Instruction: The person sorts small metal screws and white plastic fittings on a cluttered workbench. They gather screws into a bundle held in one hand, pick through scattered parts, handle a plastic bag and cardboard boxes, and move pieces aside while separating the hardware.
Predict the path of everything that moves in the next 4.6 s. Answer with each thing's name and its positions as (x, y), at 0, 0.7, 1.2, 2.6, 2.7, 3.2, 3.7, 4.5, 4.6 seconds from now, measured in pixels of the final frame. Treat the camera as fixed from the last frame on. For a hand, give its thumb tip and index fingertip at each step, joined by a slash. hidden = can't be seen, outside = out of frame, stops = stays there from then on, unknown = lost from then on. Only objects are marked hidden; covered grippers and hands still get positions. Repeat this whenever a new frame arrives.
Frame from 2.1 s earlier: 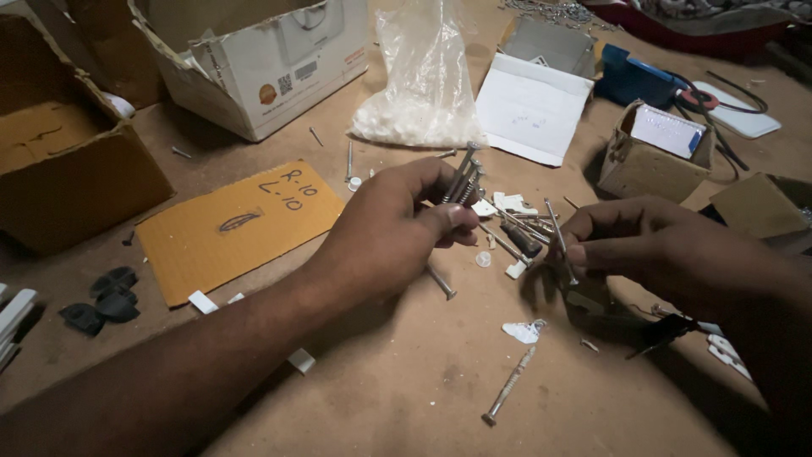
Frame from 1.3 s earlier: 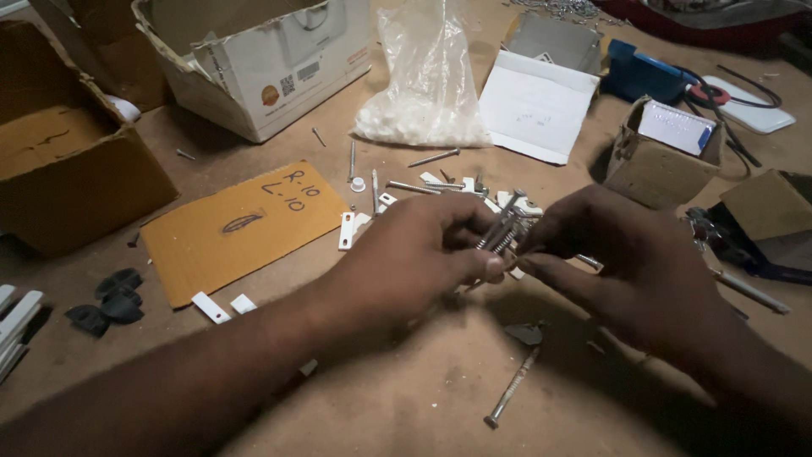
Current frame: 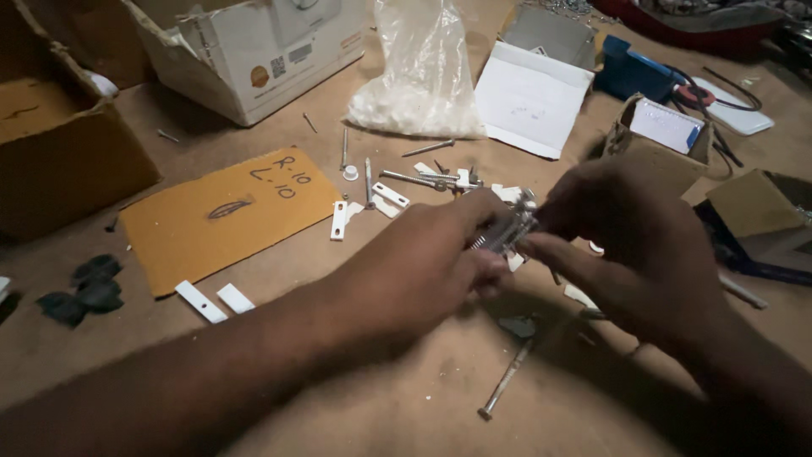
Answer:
bundle of metal screws: (505, 228) (487, 191) (497, 213) (390, 102) (376, 89) (395, 69) (417, 61) (327, 26) (352, 45)
left hand: (500, 259)/(508, 231) (462, 208)/(476, 195) (480, 243)/(482, 232) (387, 136)/(402, 134) (373, 117)/(383, 120) (396, 112)/(400, 107) (413, 104)/(405, 79) (342, 40)/(346, 41) (359, 61)/(356, 48)
right hand: (541, 245)/(555, 202) (554, 249)/(534, 229) (521, 256)/(548, 215) (513, 276)/(498, 250) (490, 303)/(475, 283) (554, 216)/(549, 210) (425, 102)/(430, 89) (358, 94)/(362, 91) (354, 95)/(365, 96)

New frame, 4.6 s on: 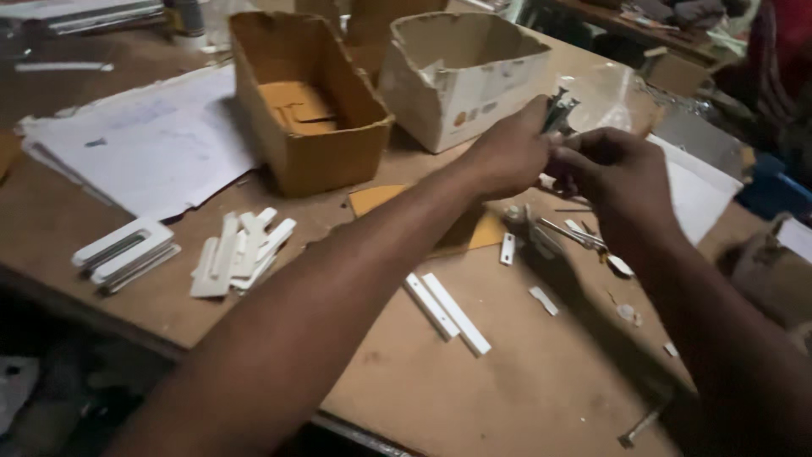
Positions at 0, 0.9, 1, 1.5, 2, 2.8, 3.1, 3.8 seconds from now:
bundle of metal screws: (557, 116) (524, 121) (531, 128) (546, 134) (550, 148) (547, 142) (563, 154) (588, 196)
left hand: (561, 129)/(558, 118) (525, 141)/(515, 140) (536, 143)/(535, 143) (553, 154)/(547, 145) (560, 165)/(564, 165) (564, 165)/(565, 149) (575, 171)/(575, 165) (599, 218)/(608, 218)
right hand: (558, 155)/(561, 157) (552, 210)/(547, 204) (564, 194)/(556, 187) (591, 152)/(588, 126) (575, 242)/(580, 235) (607, 233)/(609, 215) (609, 239)/(613, 229) (643, 206)/(637, 197)

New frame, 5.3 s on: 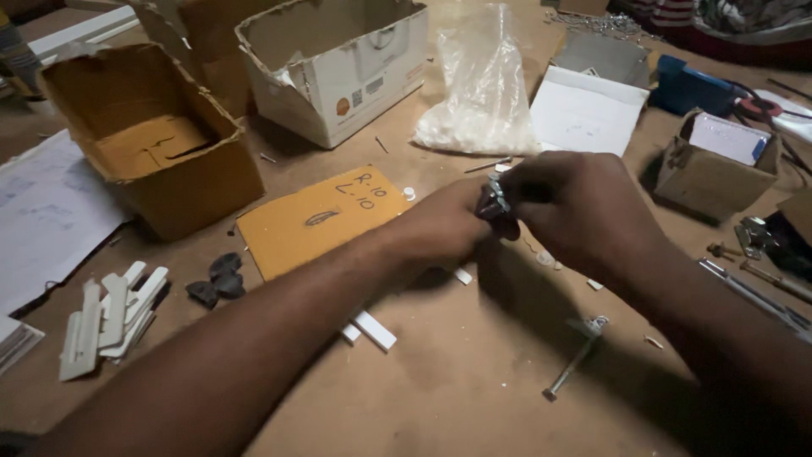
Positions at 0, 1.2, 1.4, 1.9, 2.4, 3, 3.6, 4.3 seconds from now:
bundle of metal screws: (494, 201) (457, 130) (421, 113) (446, 127) (465, 146) (469, 148) (444, 137) (460, 144)
left hand: (496, 236)/(521, 220) (482, 130)/(482, 134) (440, 111)/(444, 126) (466, 129)/(465, 135) (481, 156)/(481, 156) (489, 158)/(485, 155) (467, 144)/(466, 149) (501, 156)/(497, 151)
right hand: (517, 202)/(502, 184) (524, 156)/(526, 145) (529, 169)/(523, 155) (526, 218)/(527, 210) (530, 170)/(527, 182) (499, 174)/(504, 163) (538, 235)/(503, 225) (507, 158)/(507, 150)

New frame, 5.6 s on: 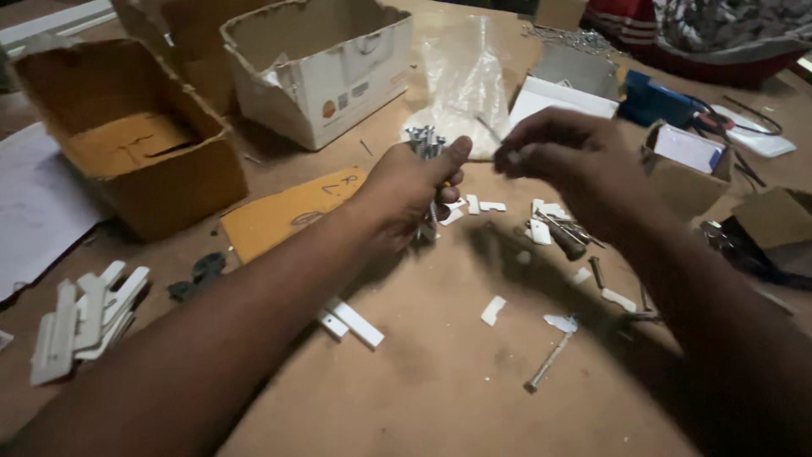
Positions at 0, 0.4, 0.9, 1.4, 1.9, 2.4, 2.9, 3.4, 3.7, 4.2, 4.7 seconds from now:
bundle of metal screws: (425, 145) (426, 140) (441, 158) (436, 159) (445, 164) (491, 189) (469, 177) (465, 177) (464, 177) (466, 178) (434, 154)
slim silver screw: hidden hidden hidden hidden hidden hidden (582, 227) (582, 227) (582, 227) (571, 222) (591, 195)
left hand: (462, 146)/(453, 171) (474, 137)/(458, 169) (479, 155)/(458, 186) (475, 156)/(453, 188) (484, 159)/(464, 199) (539, 210)/(529, 225) (509, 190)/(480, 216) (509, 189)/(480, 214) (505, 190)/(477, 212) (510, 190)/(481, 215) (473, 154)/(468, 179)
right hand: (525, 158)/(513, 151) (528, 182)/(518, 172) (550, 289)/(557, 277) (614, 210)/(604, 206) (601, 192)/(603, 198) (531, 213)/(527, 218) (592, 233)/(583, 228) (612, 215)/(604, 207) (595, 226)/(592, 218) (572, 242)/(572, 223) (592, 216)/(587, 195)

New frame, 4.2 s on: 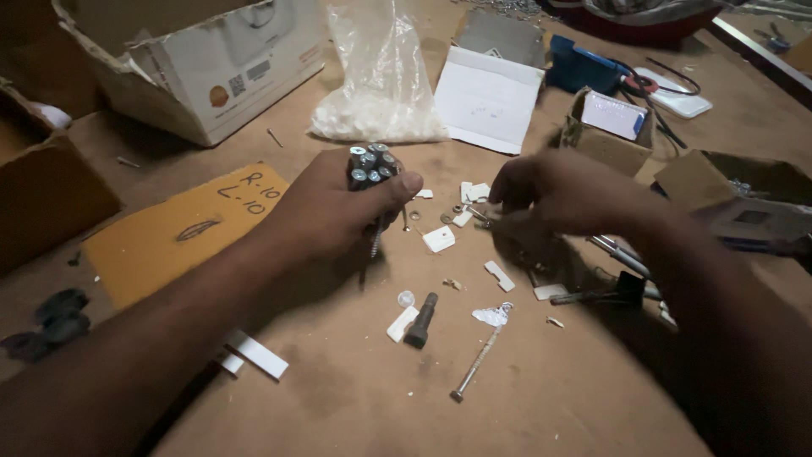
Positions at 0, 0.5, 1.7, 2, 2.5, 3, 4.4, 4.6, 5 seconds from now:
bundle of metal screws: (372, 170) (330, 145) (361, 167) (368, 173) (369, 173) (359, 165) (366, 173) (380, 179) (350, 155)
slim silver screw: (482, 215) (502, 181) (443, 224) (456, 179) (450, 212) hidden hidden hidden hidden
left hand: (420, 180)/(395, 210) (376, 142)/(375, 170) (420, 184)/(423, 182) (430, 184)/(424, 186) (423, 186)/(412, 204) (403, 170)/(398, 200) (425, 172)/(415, 180) (434, 189)/(426, 195) (391, 155)/(394, 183)
right hand: (500, 226)/(501, 205) (519, 196)/(514, 174) (466, 236)/(461, 205) (466, 199)/(487, 177) (547, 222)/(563, 222) (566, 219)/(575, 219) (438, 206)/(431, 185) (438, 208)/(437, 196) (527, 269)/(530, 256)

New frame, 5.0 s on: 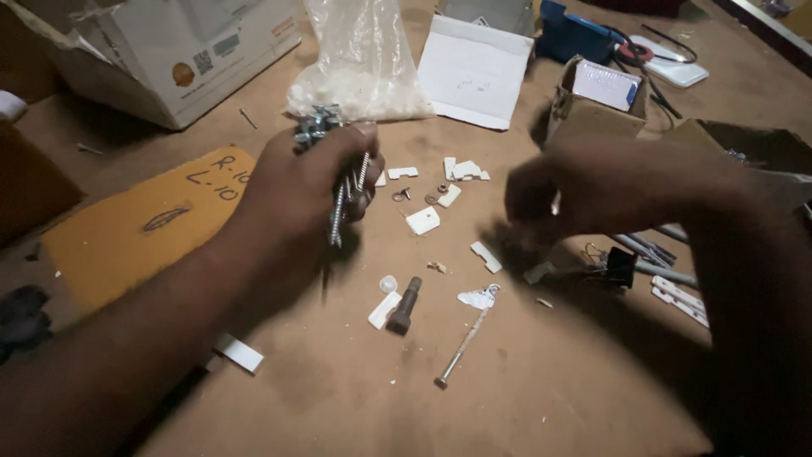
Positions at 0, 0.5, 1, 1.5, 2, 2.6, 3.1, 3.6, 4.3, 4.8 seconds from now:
bundle of metal screws: (320, 132) (325, 142) (373, 178) (384, 181) (305, 96) (277, 93) (325, 122) (334, 135) (355, 160) (274, 97)
long tarnished hex bolt: (463, 348) (463, 348) (463, 348) (463, 348) (463, 348) (463, 348) (463, 348) (463, 348) (416, 170) (346, 103)
thick dark bolt: (405, 306) (405, 306) (405, 306) (405, 306) (405, 306) (405, 306) (432, 153) (391, 190) hidden hidden
left hand: (365, 131)/(369, 161) (375, 140)/(368, 162) (435, 212)/(417, 213) (419, 222)/(414, 204) (372, 114)/(364, 128) (329, 103)/(341, 127) (395, 146)/(376, 150) (402, 150)/(395, 183) (418, 166)/(418, 189) (343, 95)/(346, 99)
right hand: (514, 249)/(517, 235) (507, 193)/(511, 183) (436, 214)/(442, 226) (443, 207)/(430, 208) (476, 174)/(477, 166) (454, 232)/(449, 225) (460, 165)/(458, 180) (439, 319)/(433, 306) (436, 178)/(430, 167) (451, 196)/(452, 184)

